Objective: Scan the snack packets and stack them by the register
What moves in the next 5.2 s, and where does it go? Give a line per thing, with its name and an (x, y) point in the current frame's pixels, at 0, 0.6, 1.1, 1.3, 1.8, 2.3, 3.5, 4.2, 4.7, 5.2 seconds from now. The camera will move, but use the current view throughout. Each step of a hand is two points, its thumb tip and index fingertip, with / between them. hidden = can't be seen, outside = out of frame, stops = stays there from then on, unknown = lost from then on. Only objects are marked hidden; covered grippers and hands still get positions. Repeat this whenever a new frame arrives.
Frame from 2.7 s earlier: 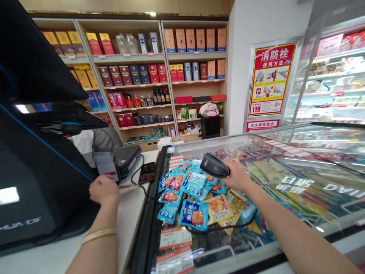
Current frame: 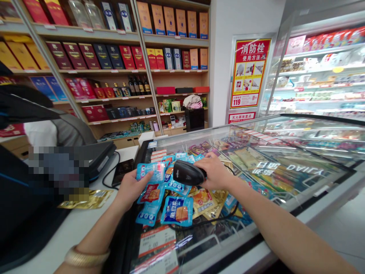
black handheld barcode scanner: (189, 174) (192, 169) (199, 159) (201, 156) (202, 152) (201, 153) (190, 170) (195, 163) (203, 154) (204, 152)
blue snack packet with red label: (151, 172) (132, 171) (113, 187) (106, 193) (93, 199) stops
blue snack packet: (177, 183) (177, 183) (177, 183) (177, 183) (177, 183) (174, 176) (148, 166) (130, 164) (105, 189) (97, 189)
left hand: (156, 172)/(152, 176) (130, 169)/(126, 162) unknown
right hand: (197, 182)/(193, 174) (196, 179)/(196, 171) (204, 168)/(201, 162) (205, 164)/(204, 159) (206, 161)/(206, 157) (206, 163)/(204, 157) (196, 181)/(196, 172) (200, 172)/(199, 166) (208, 162)/(207, 158) (208, 161)/(208, 157)

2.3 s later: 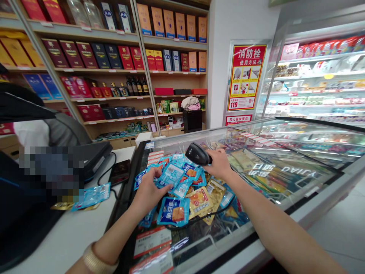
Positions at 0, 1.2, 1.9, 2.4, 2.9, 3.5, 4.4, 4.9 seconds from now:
black handheld barcode scanner: (198, 155) (187, 171) (192, 164) (200, 155) (201, 153) (198, 157) (184, 179) (184, 179)
blue snack packet: (171, 177) (145, 167) (127, 165) (100, 190) (93, 190) stops
blue snack packet with navy label: (141, 178) (141, 178) (141, 178) (141, 178) (144, 178) (134, 167) (143, 179) (144, 179)
left hand: (170, 184)/(161, 177) (143, 168)/(136, 166) (123, 165)/(116, 163) (92, 180)/(76, 184) (141, 186)/(143, 170) (127, 169)/(131, 169) (144, 172)/(137, 170) (143, 171)/(137, 171)
right hand: (202, 164)/(201, 159) (192, 182)/(193, 173) (197, 173)/(196, 167) (205, 164)/(204, 159) (205, 162)/(204, 158) (202, 166)/(200, 160) (192, 188)/(188, 179) (191, 189)/(189, 180)

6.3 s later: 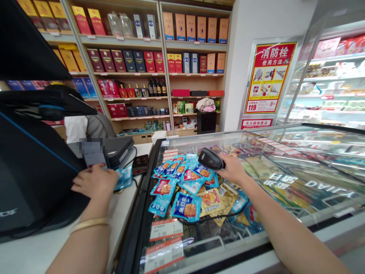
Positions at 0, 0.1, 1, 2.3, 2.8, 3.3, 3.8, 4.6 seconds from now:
black handheld barcode scanner: (211, 159) (211, 158) (209, 162) (198, 175) (200, 172) (204, 167) stops
blue snack packet with navy label: (124, 177) (109, 191) stops
blue snack packet with red label: (164, 187) (164, 187) (163, 180) (164, 171) (152, 161) (112, 188) (110, 199) (110, 199)
left hand: (112, 167)/(105, 170) (122, 162)/(115, 162) (161, 186)/(164, 182) (165, 167)/(160, 165) (147, 159)/(146, 155) (103, 171)/(94, 170) (158, 164)/(158, 157) (155, 169)/(157, 168)
right hand: (215, 168)/(212, 161) (215, 168)/(213, 161) (211, 171)/(211, 165) (206, 184)/(202, 175) (205, 181)/(204, 174) (207, 177)/(207, 169) (208, 175)/(206, 169) (205, 179)/(206, 171)

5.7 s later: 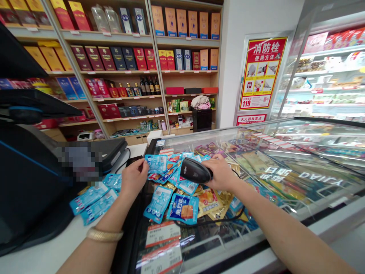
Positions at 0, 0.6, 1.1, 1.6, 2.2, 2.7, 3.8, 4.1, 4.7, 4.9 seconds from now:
blue snack packet with navy label: (156, 164) (156, 165) (100, 178) (90, 189) (90, 189) (90, 189) (90, 189) hidden hidden hidden
blue snack packet with navy label: (161, 172) (161, 172) (161, 172) (161, 172) (163, 173) (155, 167) (154, 169) (110, 168) (66, 204) (66, 204)
left hand: (146, 163)/(148, 167) (146, 163)/(148, 165) (85, 177)/(83, 174) (124, 172)/(122, 165) (164, 177)/(167, 167) (154, 169)/(156, 168) (151, 168)/(152, 170) (107, 169)/(99, 164) (103, 171)/(94, 165) (154, 186)/(149, 184)

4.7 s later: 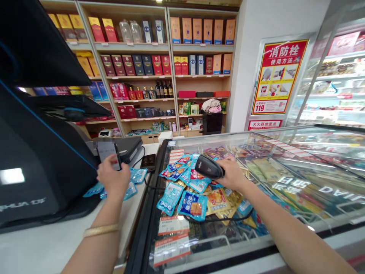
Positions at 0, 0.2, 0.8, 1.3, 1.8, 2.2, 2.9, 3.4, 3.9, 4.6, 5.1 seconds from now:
black handheld barcode scanner: (209, 167) (209, 167) (209, 167) (207, 170) (205, 174) (205, 174) (207, 170) (209, 166) (209, 166) (206, 172) (205, 173)
blue snack packet: (170, 198) (170, 198) (169, 184) (165, 171) (165, 169) (165, 169) (102, 170) (116, 186) stops
left hand: (125, 163)/(118, 158) (167, 181)/(162, 179) (172, 188)/(169, 180) (168, 174)/(164, 168) (168, 170)/(164, 170) (168, 171)/(164, 171) (107, 171)/(95, 167) (145, 164)/(143, 156) (178, 180)/(180, 172) (166, 168)/(163, 166) (169, 169)/(165, 166)

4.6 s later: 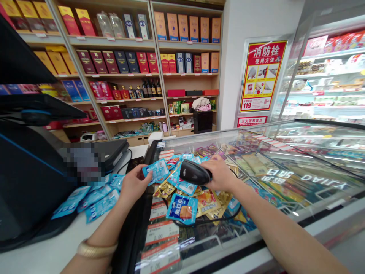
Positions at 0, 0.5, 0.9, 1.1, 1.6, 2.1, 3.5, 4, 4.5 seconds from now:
blue snack packet with navy label: (156, 172) (157, 173) (155, 172) (131, 167) (78, 192) (93, 195) (93, 195) (93, 195) hidden
gold snack packet: (164, 190) (164, 190) (164, 190) (164, 190) (164, 190) (165, 188) (165, 166) (166, 166) (108, 183)
left hand: (153, 172)/(150, 170) (156, 173)/(152, 170) (154, 172)/(151, 170) (127, 170)/(124, 167) (80, 186)/(70, 183) (169, 189)/(168, 176) (162, 176)/(157, 164) (161, 176)/(156, 163) (111, 187)/(96, 190)

